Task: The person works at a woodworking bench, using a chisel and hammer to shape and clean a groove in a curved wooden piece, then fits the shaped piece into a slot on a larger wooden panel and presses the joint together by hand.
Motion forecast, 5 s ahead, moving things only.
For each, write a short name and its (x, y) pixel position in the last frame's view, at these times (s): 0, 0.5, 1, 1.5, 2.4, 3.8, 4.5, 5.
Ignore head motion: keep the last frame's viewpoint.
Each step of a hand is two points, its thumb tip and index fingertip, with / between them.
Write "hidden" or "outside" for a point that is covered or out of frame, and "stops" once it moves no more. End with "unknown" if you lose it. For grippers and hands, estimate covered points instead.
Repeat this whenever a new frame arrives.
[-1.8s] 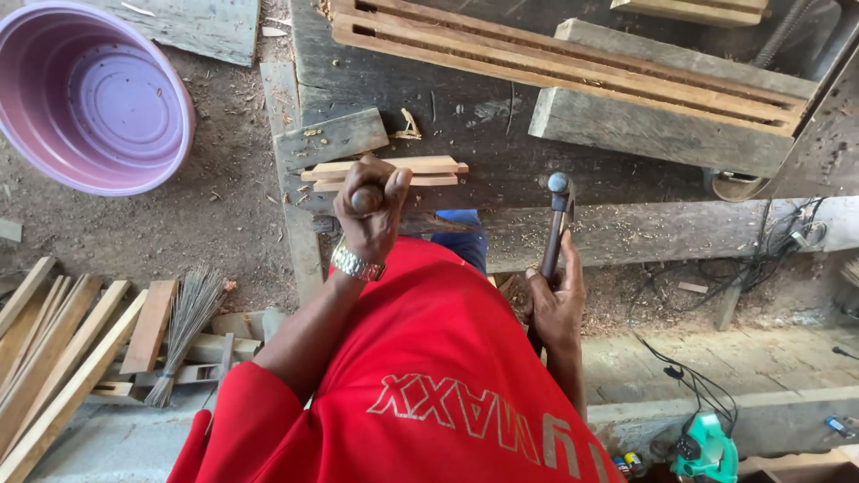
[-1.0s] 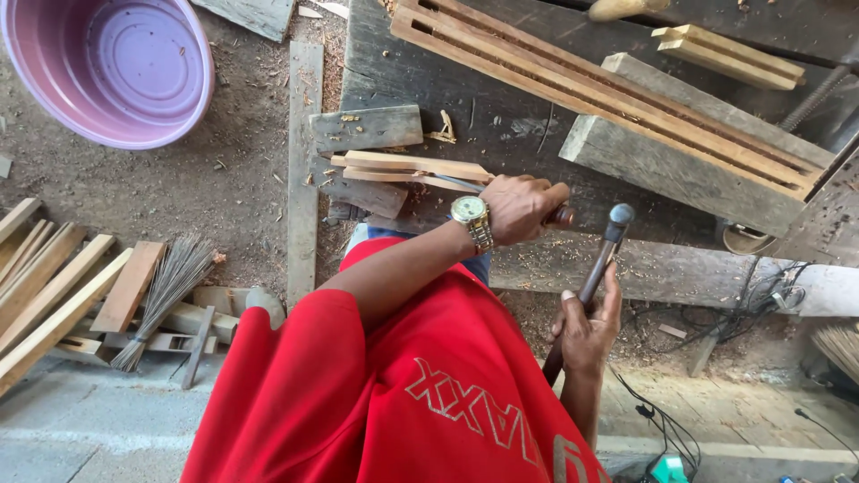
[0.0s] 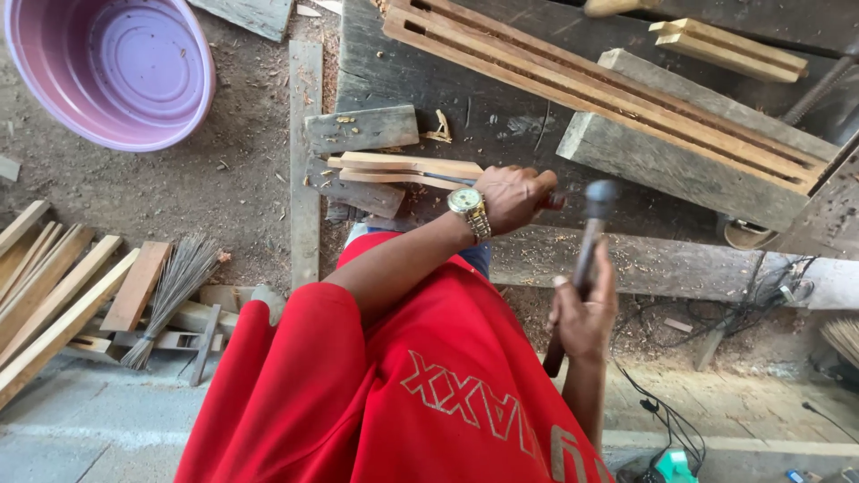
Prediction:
wooden-handled chisel: (491, 188) (489, 188) (486, 189) (435, 168) (473, 186) (467, 195) (476, 177) (468, 182)
claw hammer: (582, 264) (596, 267) (609, 268) (571, 260) (545, 258) (578, 263) (605, 258) (539, 255)
left hand: (545, 200)/(541, 190) (537, 197)/(536, 184) (539, 197)/(534, 184) (454, 183)/(434, 179) (524, 191)/(516, 181) (514, 216)/(513, 202) (525, 190)/(520, 175) (521, 189)/(513, 178)
right hand: (563, 277)/(604, 237) (572, 284)/(618, 245) (583, 277)/(634, 241) (551, 279)/(589, 237) (531, 279)/(564, 231) (556, 280)/(602, 240) (575, 270)/(631, 240) (524, 279)/(553, 231)

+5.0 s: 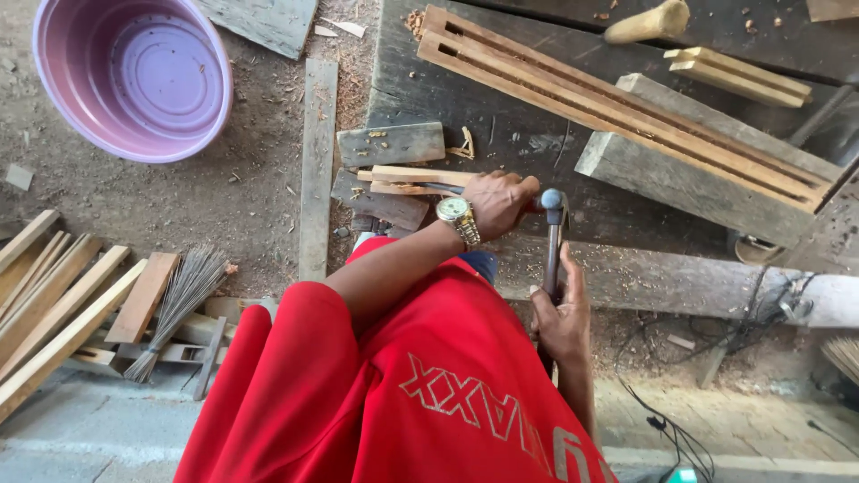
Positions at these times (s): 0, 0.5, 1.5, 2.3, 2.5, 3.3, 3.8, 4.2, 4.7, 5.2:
wooden-handled chisel: (483, 195) (471, 195) (484, 204) (483, 197) (484, 198) (402, 211) (377, 188) (406, 233) (443, 300) (457, 288)
claw hammer: (552, 268) (560, 262) (586, 277) (551, 270) (576, 275) (576, 267) (624, 253) (725, 226) (846, 263) (846, 263)
short curved grooved wooden piece: (428, 181) (428, 181) (428, 181) (428, 181) (428, 181) (428, 181) (428, 181) (428, 181) (428, 181) (565, 252)
left hand: (535, 204)/(527, 192) (492, 220)/(490, 205) (511, 229)/(509, 222) (527, 208)/(524, 199) (526, 208)/(523, 199) (444, 195)/(422, 202) (398, 185)/(374, 157) (424, 226)/(405, 219) (463, 289)/(458, 296) (478, 277)/(470, 278)
right hand: (535, 291)/(566, 245) (542, 279)/(582, 236) (565, 287)/(608, 249) (540, 287)/(577, 242) (555, 285)/(599, 249) (555, 279)/(572, 261) (593, 255)/(616, 233) (679, 222)/(709, 201) (610, 202)/(639, 167) (563, 212)/(574, 185)

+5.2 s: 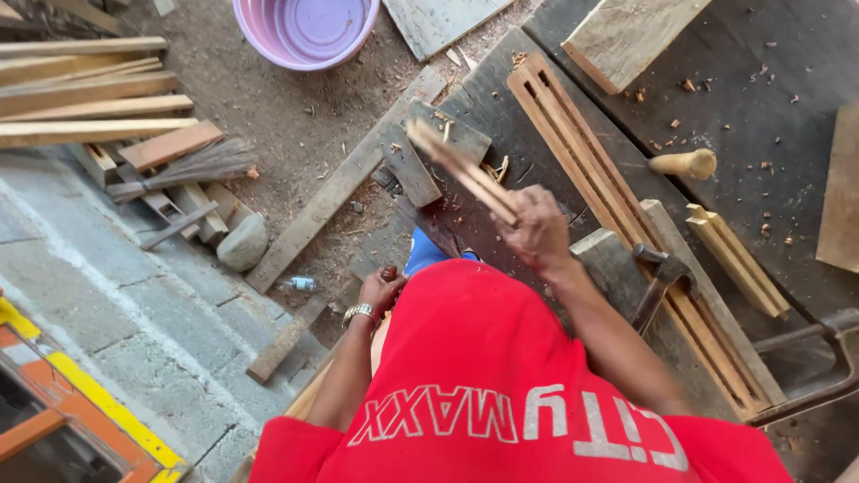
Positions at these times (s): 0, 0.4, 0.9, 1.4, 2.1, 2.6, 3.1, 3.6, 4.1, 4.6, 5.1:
wooden-handled chisel: (384, 276) (394, 263) (405, 289) (427, 254) (467, 240) (472, 237) (466, 237) (462, 238) (454, 247) (449, 169) (481, 203)
short curved grooved wooden piece: (464, 172) (539, 94) (533, 139) (523, 179) (513, 201) (509, 195) (499, 187) (494, 187) (533, 202) (592, 220) (616, 197)
left hand: (407, 277)/(400, 279) (417, 264)/(407, 267) (425, 289)/(416, 296) (452, 251)/(448, 247) (505, 226)/(498, 210) (503, 222)/(492, 196) (491, 211)/(490, 197) (482, 209)/(484, 197) (479, 220)/(478, 209) (457, 165)/(444, 137) (527, 210)/(520, 186)
right hand: (495, 215)/(514, 197) (601, 164)/(563, 159) (583, 192)/(568, 206) (555, 230)/(576, 201) (536, 248)/(557, 228) (517, 238)/(538, 206) (496, 233)/(522, 186) (480, 229)/(509, 181) (557, 239)/(574, 196) (607, 266)/(625, 246) (622, 254)/(646, 236)

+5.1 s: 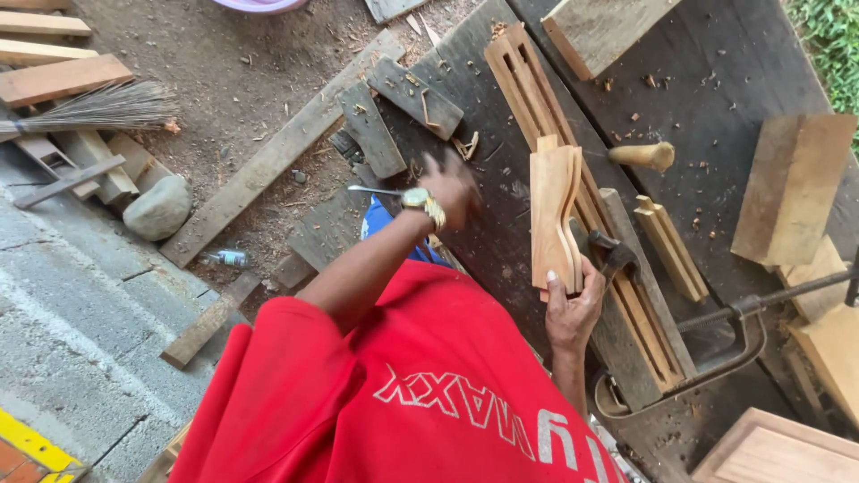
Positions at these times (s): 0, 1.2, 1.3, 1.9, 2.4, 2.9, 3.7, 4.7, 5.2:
wooden-handled chisel: (416, 195) (380, 288) (375, 292) (431, 279) (425, 269) (409, 243) (364, 201) (355, 209) (330, 185)
claw hammer: (608, 271) (608, 271) (608, 271) (579, 339) (555, 351) (504, 353) (394, 300) (350, 263) (350, 255)
short curved grooved wooden piece: (556, 217) (425, 172) (417, 172) (309, 147) stops
left hand: (464, 209)/(460, 182) (397, 295)/(388, 295) (400, 298)/(392, 291) (465, 327)/(467, 313) (470, 304)/(453, 298) (434, 288)/(435, 277) (392, 250)/(396, 238) (380, 245)/(387, 236) (344, 225)/(359, 214)
right hand: (552, 272)/(577, 256) (461, 223)/(469, 198) (448, 221)/(460, 195) (550, 326)/(585, 328) (543, 330)/(556, 341) (498, 334)/(501, 348) (396, 313)/(399, 326) (355, 294)/(367, 289) (353, 287)/(364, 285)

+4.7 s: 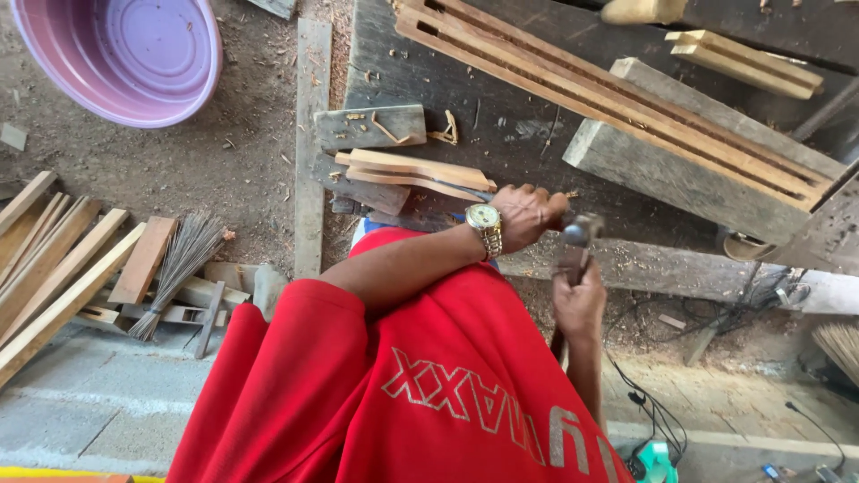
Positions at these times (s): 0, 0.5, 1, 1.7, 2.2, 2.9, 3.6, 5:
wooden-handled chisel: (506, 203) (487, 212) (495, 198) (498, 201) (497, 201) (488, 206) (501, 199) (475, 206)
left hand: (555, 219)/(552, 205) (527, 238)/(534, 220) (560, 220)/(550, 205) (548, 228)/(555, 216) (552, 224)/(556, 212) (542, 233)/(535, 220) (558, 221)/(553, 209) (523, 228)/(516, 213)

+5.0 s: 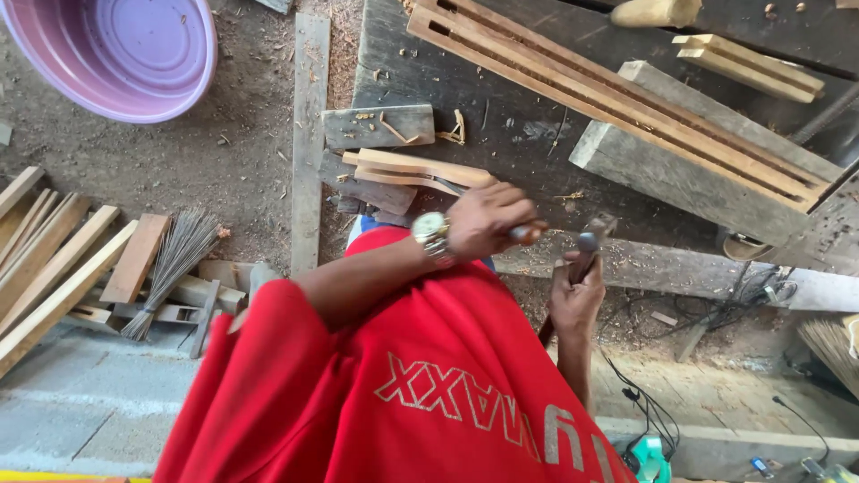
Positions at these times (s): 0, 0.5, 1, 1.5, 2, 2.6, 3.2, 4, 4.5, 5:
wooden-handled chisel: (486, 211) (501, 204) (504, 199) (497, 199) (430, 187) (501, 194) (490, 198) (284, 173) (240, 167) (245, 158)
claw hammer: (576, 271) (588, 278) (582, 276) (564, 266) (569, 269) (584, 270) (573, 261) (573, 224) (498, 118) (168, 151)
left hand: (533, 233)/(527, 219) (557, 233)/(554, 223) (557, 227)/(558, 215) (553, 225)/(552, 214) (467, 169)/(450, 173) (555, 216)/(551, 202) (543, 218)/(539, 205) (281, 146)/(264, 142) (211, 141)/(218, 153) (219, 127)/(216, 138)
right hand: (561, 265)/(570, 255) (567, 268)/(577, 262) (560, 262)/(573, 254) (554, 270)/(559, 255) (553, 261)/(562, 254) (564, 255)/(572, 248) (558, 250)/(562, 242) (549, 218)/(563, 196) (488, 150)/(489, 78) (214, 177)/(122, 120)

